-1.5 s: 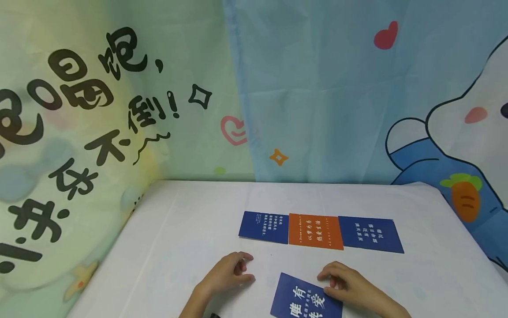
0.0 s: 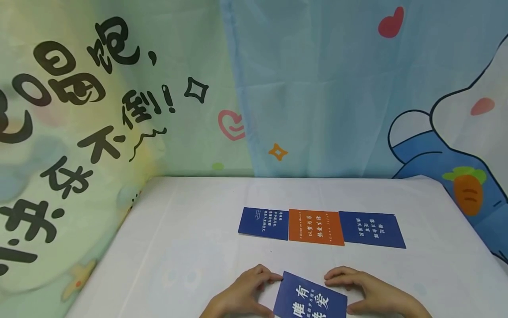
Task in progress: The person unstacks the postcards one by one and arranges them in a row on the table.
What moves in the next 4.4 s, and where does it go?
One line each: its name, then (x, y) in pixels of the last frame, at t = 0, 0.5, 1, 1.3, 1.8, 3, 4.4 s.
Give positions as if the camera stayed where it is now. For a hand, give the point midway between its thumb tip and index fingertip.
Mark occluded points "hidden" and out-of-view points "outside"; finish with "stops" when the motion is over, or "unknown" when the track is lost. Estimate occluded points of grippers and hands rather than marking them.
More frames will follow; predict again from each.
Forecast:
blue postcard with large white characters 唯有热爱: (310, 302) (307, 299) (303, 302) (304, 302) (303, 299) (304, 285) (283, 250)
left hand: (289, 291) (286, 289) (286, 289) (286, 289) (284, 284) (285, 273) (268, 248)
right hand: (341, 291) (340, 287) (339, 291) (336, 291) (335, 283) (338, 266) (319, 249)

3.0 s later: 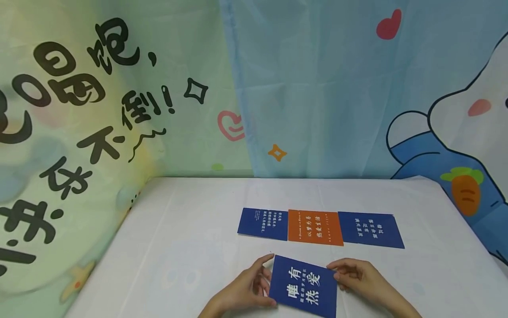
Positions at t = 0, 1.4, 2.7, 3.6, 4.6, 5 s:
blue postcard with large white characters 唯有热爱: (303, 285) (282, 250) (252, 225) (234, 216) (215, 212) (217, 215)
left hand: (285, 273) (267, 249) (239, 228) (223, 221) (206, 216) (207, 218)
right hand: (338, 266) (318, 249) (285, 233) (266, 226) (247, 221) (247, 224)

